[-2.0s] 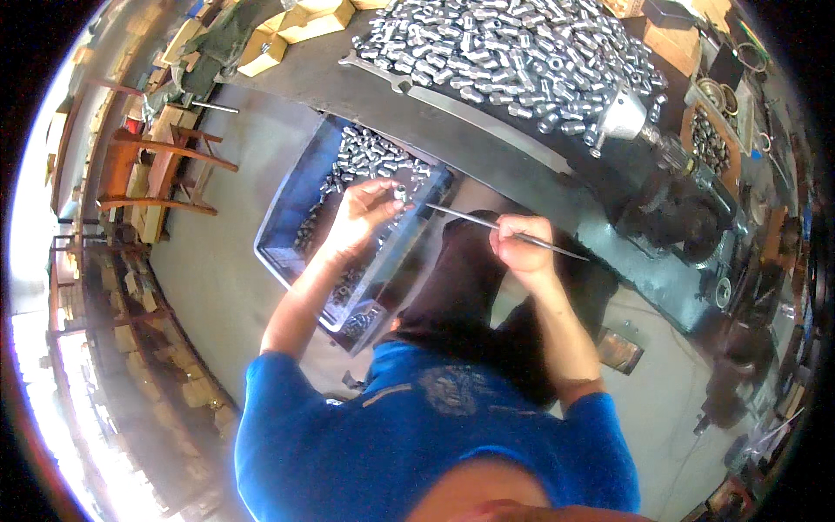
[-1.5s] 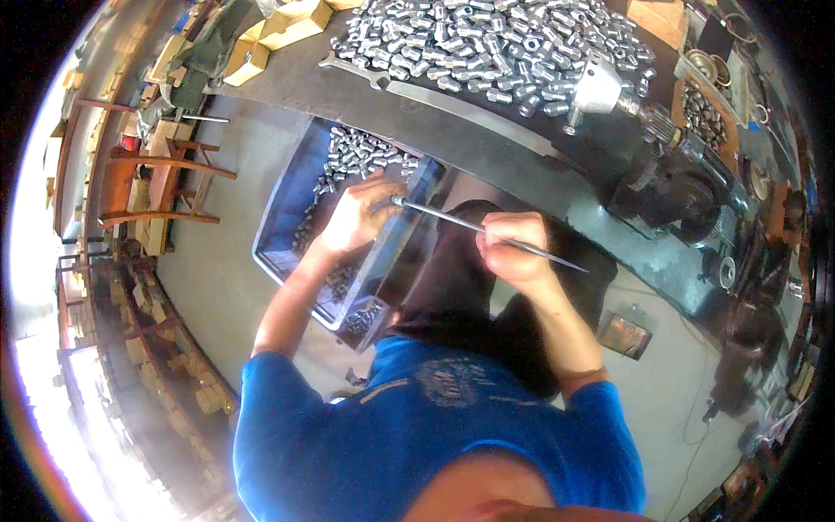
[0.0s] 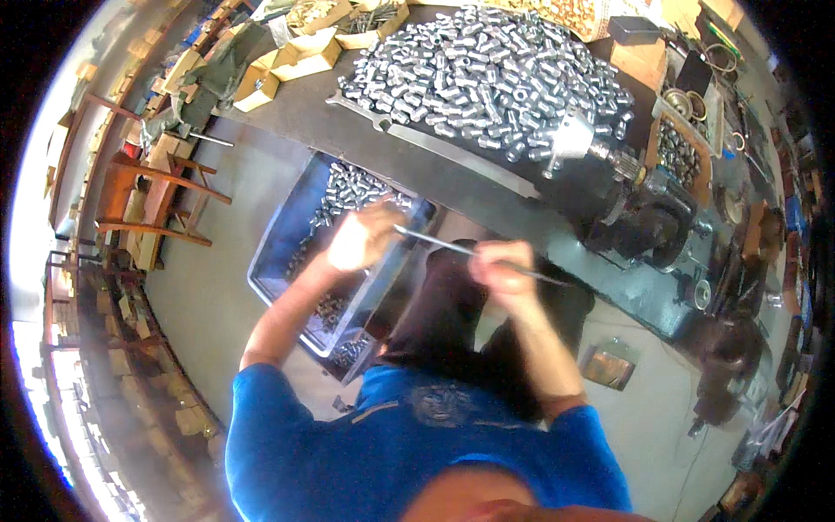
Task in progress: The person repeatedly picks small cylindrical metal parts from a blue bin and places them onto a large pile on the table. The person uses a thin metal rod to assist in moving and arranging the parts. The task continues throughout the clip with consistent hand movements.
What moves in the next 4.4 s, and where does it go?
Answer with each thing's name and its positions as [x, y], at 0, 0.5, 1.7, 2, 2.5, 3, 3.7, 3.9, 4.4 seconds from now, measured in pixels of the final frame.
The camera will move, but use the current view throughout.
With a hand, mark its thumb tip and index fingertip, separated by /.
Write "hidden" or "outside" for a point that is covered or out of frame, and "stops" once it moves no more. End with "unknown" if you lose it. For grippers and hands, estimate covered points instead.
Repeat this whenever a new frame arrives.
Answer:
thin metal rod: [483, 256] [473, 253] [473, 256] [470, 256] [474, 270] [442, 266] [472, 267] [472, 266] [472, 259]
small silver cylindrical metal part: [389, 226] [355, 56] hidden hidden hidden hidden hidden hidden hidden
small silver cylindrical metal part: hidden hidden [302, 253] [332, 228] [380, 239] [418, 257] [374, 194] [374, 163] [358, 74]
left hand: [395, 235]/[402, 222] [365, 51]/[342, 39] [310, 258]/[305, 254] [321, 224]/[333, 219] [386, 248]/[387, 235] [417, 265]/[427, 251] [382, 205]/[380, 183] [379, 172]/[378, 159] [368, 74]/[361, 67]
right hand: [484, 274]/[490, 279] [467, 265]/[472, 271] [466, 270]/[473, 272] [464, 271]/[473, 272] [469, 296]/[482, 287] [433, 286]/[450, 278] [455, 284]/[477, 280] [461, 282]/[475, 281] [464, 273]/[470, 276]

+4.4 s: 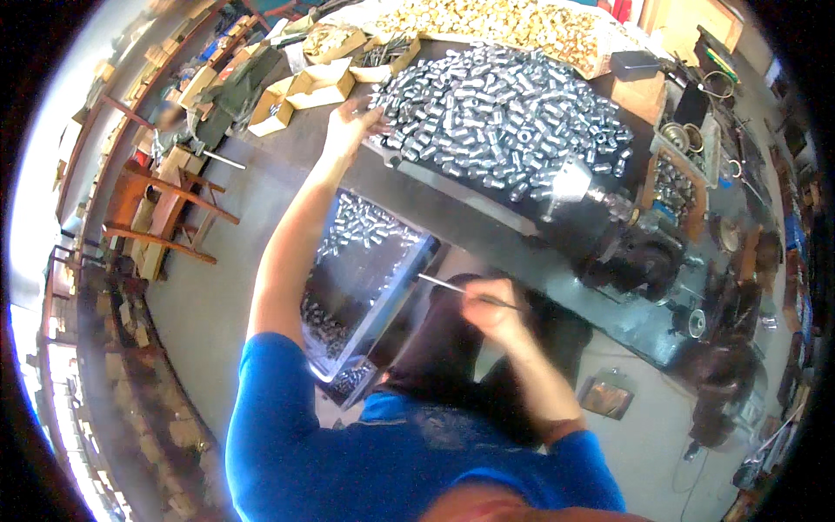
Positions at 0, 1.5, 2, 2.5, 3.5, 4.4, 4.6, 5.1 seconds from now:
thin metal rod: [475, 294] [476, 296] [474, 296] [477, 296] [469, 315] [498, 305] [489, 306] [485, 304]
small silver cylindrical metal part: hidden hidden [309, 277] [329, 277] [382, 281] [405, 271] [414, 277] [377, 232]
left hand: [382, 109]/[375, 100] [308, 283]/[307, 274] [310, 288]/[304, 283] [331, 285]/[331, 270] [387, 293]/[392, 277] [410, 281]/[417, 267] [416, 289]/[424, 274] [381, 242]/[384, 227]
right hand: [467, 307]/[473, 310] [467, 309]/[473, 310] [465, 307]/[473, 309] [466, 309]/[475, 309] [461, 339]/[477, 331] [485, 323]/[497, 318] [474, 328]/[491, 321] [465, 324]/[491, 320]

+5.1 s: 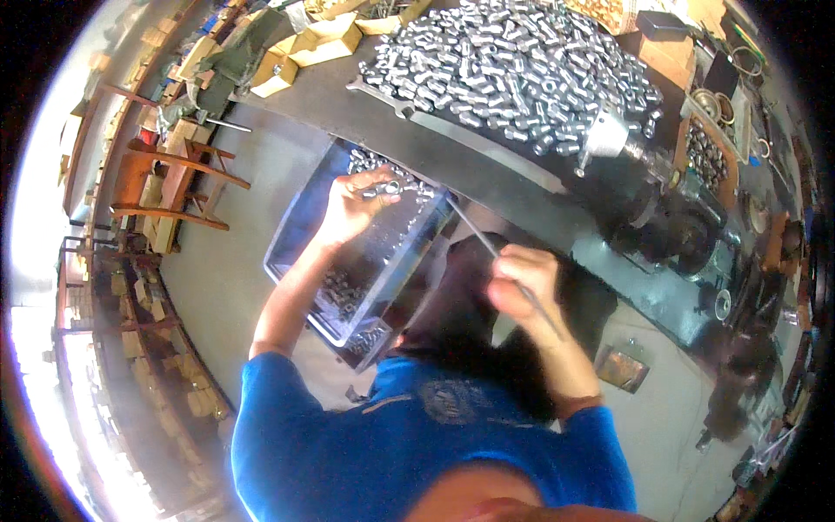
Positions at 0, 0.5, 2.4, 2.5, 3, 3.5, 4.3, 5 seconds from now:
thin metal rod: [506, 266] [497, 261] [482, 264] [485, 266] [491, 278] [478, 279] [489, 261] [497, 251]
small silver cylindrical metal part: [389, 188] [401, 90] hidden hidden hidden hidden hidden hidden
small silver cylindrical metal part: hidden hidden [338, 216] [360, 207] [404, 229] [425, 238] [403, 180] hidden
left hand: [394, 199]/[396, 183] [420, 97]/[416, 81] [343, 222]/[347, 210] [365, 211]/[372, 198] [406, 242]/[409, 225] [425, 248]/[432, 233] [405, 192]/[408, 169] [358, 93]/[355, 81]
right hand: [484, 287]/[513, 283] [484, 273]/[500, 274] [464, 281]/[484, 277] [465, 284]/[486, 280] [480, 300]/[497, 294] [459, 299]/[484, 289] [480, 280]/[495, 279] [489, 266]/[495, 268]

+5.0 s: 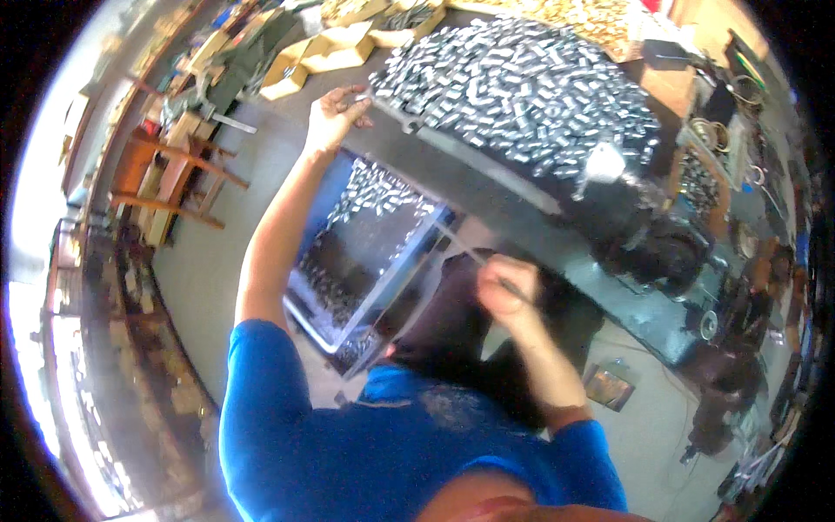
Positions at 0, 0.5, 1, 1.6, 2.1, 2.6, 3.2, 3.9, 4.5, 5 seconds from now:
thin metal rod: [492, 268] [484, 272] [482, 270] [486, 271] [484, 287] [483, 286] [477, 284] [476, 283] stops
small silver cylindrical metal part: hidden hidden hidden [363, 217] [397, 237] [411, 251] [388, 194] hidden hidden hidden
left hand: [367, 102]/[365, 90] [299, 270]/[298, 261] [301, 260]/[297, 258] [359, 218]/[366, 211] [406, 248]/[405, 233] [415, 262]/[422, 248] [398, 207]/[399, 189] [366, 117]/[362, 104] [310, 262]/[307, 256] [311, 261]/[308, 254]
right hand: [483, 281]/[490, 283] [476, 288]/[487, 287] [467, 288]/[486, 287] [472, 287]/[487, 288] [475, 312]/[493, 306] [467, 308]/[482, 303] [465, 306]/[483, 300] [467, 293]/[477, 293] [462, 293]/[476, 293] [460, 294]/[478, 293]

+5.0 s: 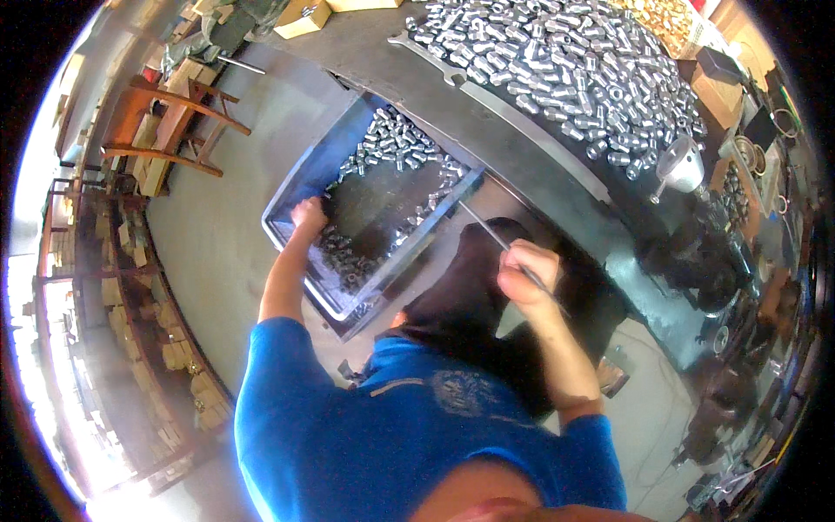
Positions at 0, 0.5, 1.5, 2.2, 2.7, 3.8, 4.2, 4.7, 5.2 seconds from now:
thin metal rod: [514, 256] [507, 259] [519, 268] [546, 296] [528, 290] [520, 257] [538, 268] [524, 261] [513, 256]
small silver cylindrical metal part: hidden [386, 194] [452, 229] [449, 208] [448, 207] [485, 237] [442, 135] hidden hidden
left hand: [320, 215]/[317, 207] [374, 185]/[386, 183] [449, 239]/[462, 223] [452, 224]/[460, 208] [453, 221]/[461, 202] [479, 243]/[495, 233] [449, 149]/[450, 130] [463, 28]/outside [319, 211]/[326, 198]
right hand: [499, 272]/[515, 273] [492, 279]/[511, 278] [499, 290]/[512, 282] [527, 319]/[552, 313] [503, 313]/[526, 302] [509, 277]/[521, 275] [516, 288]/[539, 285] [510, 269]/[522, 272] [498, 270]/[514, 269]

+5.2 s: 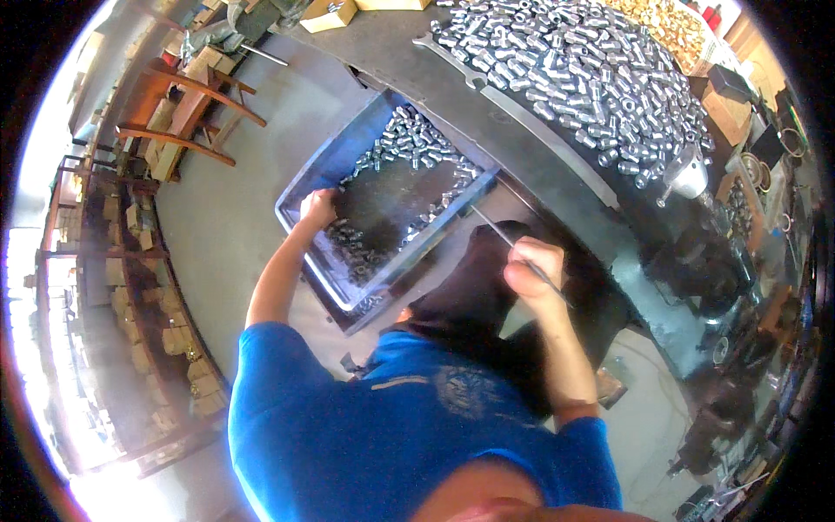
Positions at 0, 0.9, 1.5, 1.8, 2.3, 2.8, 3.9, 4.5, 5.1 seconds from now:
thin metal rod: [522, 256] [520, 265] [494, 252] [502, 257] [537, 254] [538, 249] [534, 251] [532, 255] [526, 261]
small silver cylindrical metal part: hidden [420, 202] [465, 233] [424, 186] [465, 147] [469, 52] hidden hidden hidden
small silver cylindrical metal part: hidden hidden hidden hidden hidden hidden hidden [352, 186] [411, 171]
left hand: [331, 205]/[338, 192] [419, 213]/[422, 195] [460, 240]/[475, 228] [421, 196]/[427, 183] [470, 164]/[473, 139] [482, 55]/[474, 54] [334, 216]/[327, 203] [347, 182]/[350, 185] [404, 177]/[419, 165]
right hand: [507, 268]/[522, 268] [507, 287]/[524, 285] [478, 270]/[494, 261] [482, 282]/[506, 280] [520, 270]/[538, 272] [528, 262]/[539, 267] [520, 261]/[533, 265] [515, 265]/[529, 268] [508, 274]/[526, 274]

